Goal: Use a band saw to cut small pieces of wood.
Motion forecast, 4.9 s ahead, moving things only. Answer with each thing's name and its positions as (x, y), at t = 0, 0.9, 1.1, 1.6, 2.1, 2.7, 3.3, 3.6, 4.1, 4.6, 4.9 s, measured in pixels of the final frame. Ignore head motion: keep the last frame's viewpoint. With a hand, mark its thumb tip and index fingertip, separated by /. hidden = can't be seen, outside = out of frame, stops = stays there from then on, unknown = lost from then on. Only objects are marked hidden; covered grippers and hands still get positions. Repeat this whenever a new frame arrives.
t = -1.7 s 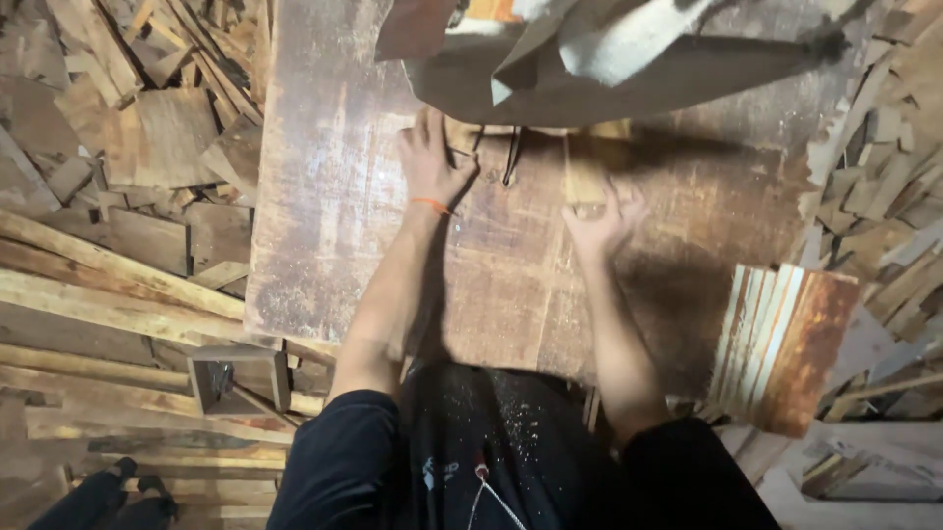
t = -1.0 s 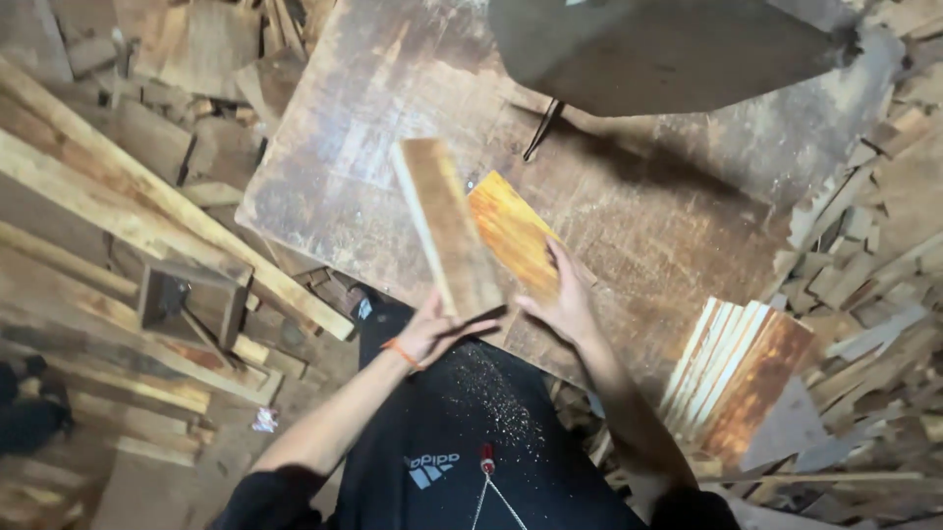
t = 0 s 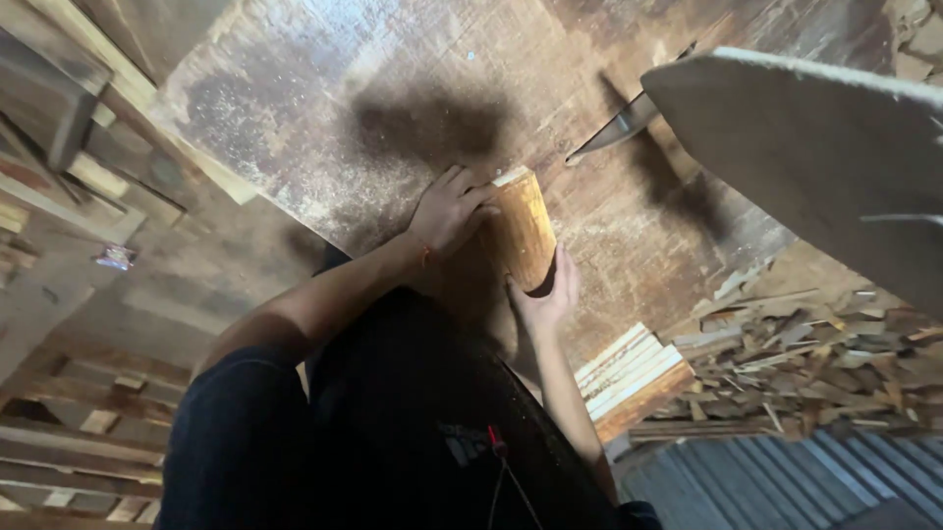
orange-stained wood block: (645, 402) (645, 402) (662, 375) (672, 367) (529, 219) (521, 226) (497, 205) (506, 170) (504, 170) (509, 169) (517, 164)
short brown wooden plank: (523, 230) (541, 238) (543, 242) (548, 235) (508, 228) (516, 168) (575, 278) (582, 258) (580, 240) stops
short yellowish wooden plank: (511, 177) (512, 248) (516, 255) (513, 239) hidden hidden hidden (585, 263) (583, 248) stops
left hand: (495, 212)/(496, 193) (482, 191)/(487, 177) (485, 195)/(486, 181) (506, 194)/(509, 172) (502, 198)/(505, 174) (498, 194)/(506, 173) (496, 226)/(576, 196) (508, 221)/(580, 173) (500, 226)/(563, 169) (502, 223)/(570, 170) (507, 220)/(575, 167)
right hand: (512, 281)/(561, 246) (590, 304)/(652, 280) (660, 373)/(719, 406) (642, 378)/(686, 389) (520, 253)/(562, 215) (511, 253)/(554, 218) (507, 244)/(572, 202) (530, 227)/(578, 183) (522, 234)/(573, 179) stops

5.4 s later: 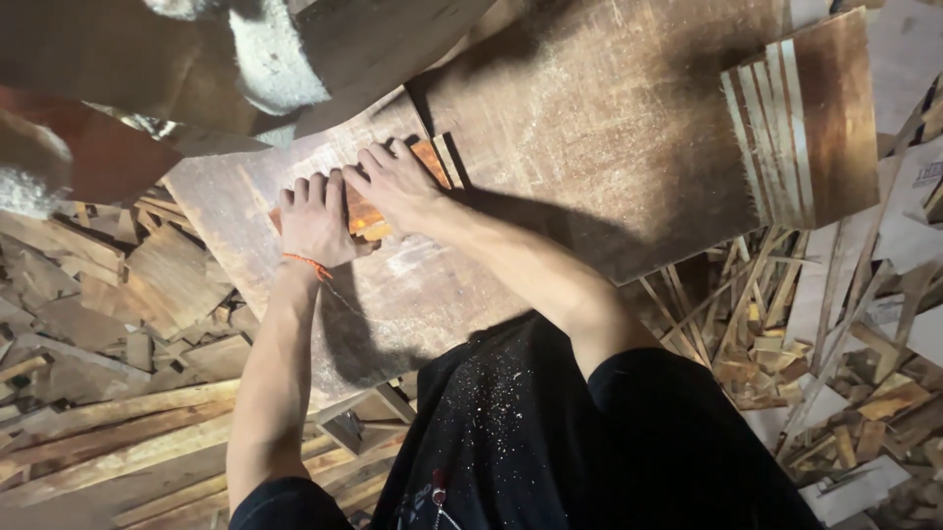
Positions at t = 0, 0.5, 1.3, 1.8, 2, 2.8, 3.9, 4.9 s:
orange-stained wood block: (359, 199) (350, 189) (347, 182) (351, 173) (347, 175) (345, 165) (343, 136) (435, 297)
short brown wooden plank: (446, 162) (437, 154) (434, 146) (436, 133) (435, 135) (436, 135) hidden (488, 353)
short yellowish wooden plank: (458, 160) (449, 153) (446, 144) (452, 134) (451, 136) (454, 133) hidden hidden
left hand: (374, 244)/(336, 171) (366, 242)/(324, 162) (367, 237)/(320, 157) (375, 232)/(324, 150) (371, 233)/(321, 144) (370, 215)/(313, 137) (364, 180)/(327, 101) (440, 343)/(400, 304)
right hand: (398, 236)/(350, 166) (397, 227)/(338, 158) (400, 228)/(332, 148) (404, 217)/(328, 138) (401, 217)/(322, 129) (354, 106)/(321, 93) (319, 93)/(312, 56) (501, 340)/(504, 289)

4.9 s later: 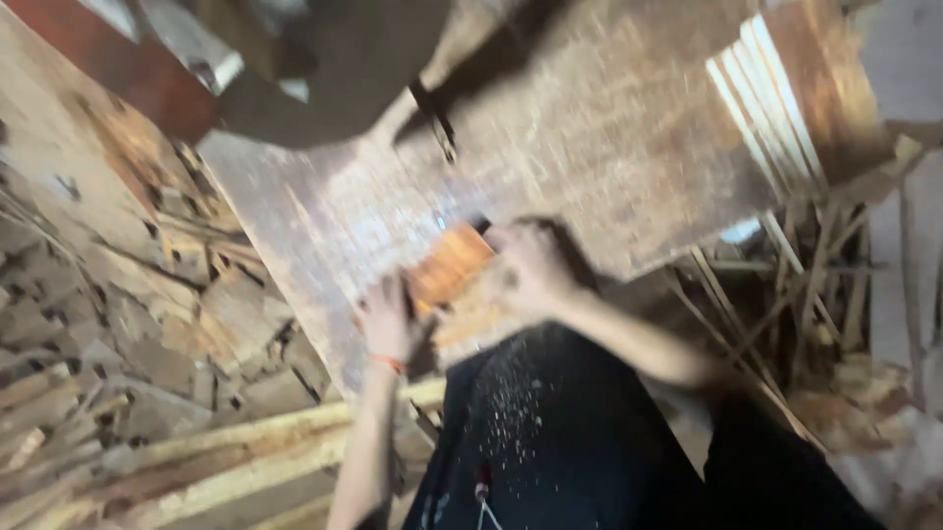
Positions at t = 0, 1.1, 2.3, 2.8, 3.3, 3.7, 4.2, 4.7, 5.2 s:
orange-stained wood block: (435, 275) (572, 117) stops
short brown wooden plank: (479, 305) (807, 95) hidden hidden hidden hidden outside stops
pale wooden board: hidden hidden hidden hidden (430, 386) (491, 453) (859, 183) (794, 124) (769, 77)
left hand: (437, 312)/(398, 270) (783, 9)/outside (560, 279)/(553, 277) (500, 441)/(492, 451) (448, 387)/(436, 392) (516, 437)/(515, 434) (883, 277)/(836, 238) (768, 228)/(756, 197) (734, 196)/(728, 160)
right hand: (492, 293)/(493, 240) (851, 165)/(869, 155) unknown

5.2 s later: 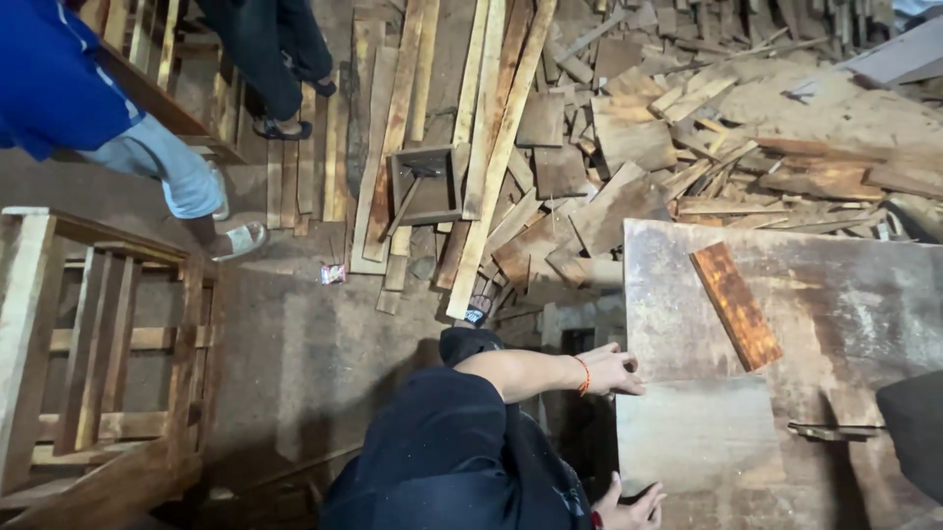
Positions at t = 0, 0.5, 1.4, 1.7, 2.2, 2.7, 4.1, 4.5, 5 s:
pale wooden board: (697, 434) (686, 430) (709, 457) (707, 461) (708, 462) (712, 461) (788, 453) (782, 447) (769, 444)
left hand: (611, 397)/(643, 398) (619, 398)/(621, 391) (617, 412)/(647, 411) (620, 413)/(648, 415) (624, 415)/(647, 416) (629, 417)/(650, 415) (704, 408)/(731, 412) (707, 405)/(732, 409) (711, 399)/(732, 404)
right hand: (612, 473)/(660, 489) (611, 480)/(652, 498) (623, 497)/(671, 516) (624, 499)/(672, 518) (624, 499)/(671, 518) (629, 500)/(674, 517) (699, 481)/(744, 502) (694, 480)/(737, 496) (696, 477)/(738, 492)

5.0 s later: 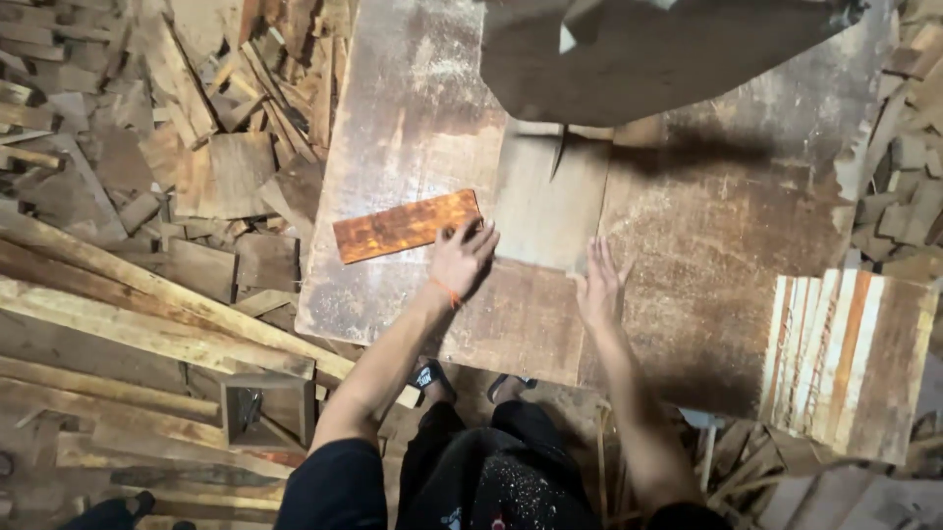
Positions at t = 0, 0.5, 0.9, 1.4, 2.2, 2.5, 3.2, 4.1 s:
pale wooden board: (548, 196) (550, 223) (550, 203) (556, 160) (515, 108) (522, 107) (406, 248) (383, 306)
narrow pale wooden plank: hidden hidden hidden hidden (630, 128) (631, 117) (593, 299) (529, 287)
left hand: (484, 256)/(494, 234) (483, 293)/(491, 270) (484, 269)/(495, 250) (501, 201)/(507, 183) (485, 129)/(486, 106) (527, 144)/(492, 87) (385, 323)/(401, 310) (391, 424)/(392, 399)
right hand: (570, 271)/(591, 240) (567, 310)/(591, 279) (569, 286)/(592, 255) (580, 225)/(605, 189) (632, 160)/(658, 134) (597, 154)/(648, 115) (629, 378)/(651, 345) (605, 339)/(599, 300)

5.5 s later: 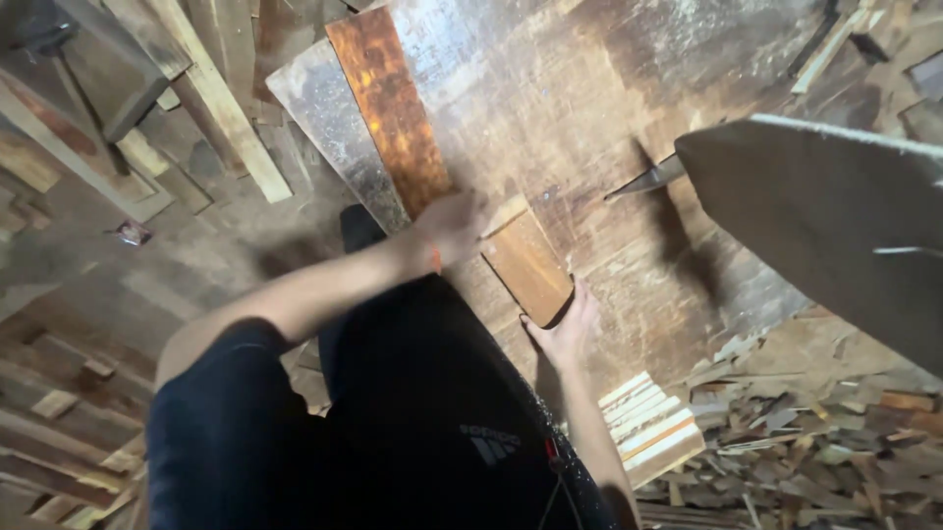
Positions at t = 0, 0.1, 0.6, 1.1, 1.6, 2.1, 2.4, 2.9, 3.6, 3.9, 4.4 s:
orange-stained wood block: (389, 112) (389, 112) (389, 112) (389, 112) (403, 100) (466, 169) (544, 227) (541, 231) (542, 237) (540, 248) (539, 223)
pale wooden board: (528, 265) (527, 258) (541, 238) (540, 238) (534, 224) (525, 232) (518, 238) (514, 243) (521, 252) (594, 300) (585, 304)
left hand: (470, 232)/(468, 221) (491, 240)/(493, 211) (509, 210)/(517, 184) (509, 209)/(518, 185) (431, 128)/(447, 117) (491, 197)/(507, 176) (521, 216)/(531, 169) (510, 201)/(520, 176) (511, 204)/(519, 182) (532, 241)/(575, 199) (529, 268)/(600, 239)
right hand: (525, 320)/(578, 273) (522, 312)/(573, 272) (527, 292)/(583, 259) (526, 291)/(582, 261) (517, 270)/(589, 239) (475, 241)/(528, 178) (525, 280)/(580, 250) (530, 281)/(579, 256) (536, 284)/(586, 258) (551, 313)/(624, 280) (553, 323)/(609, 299)

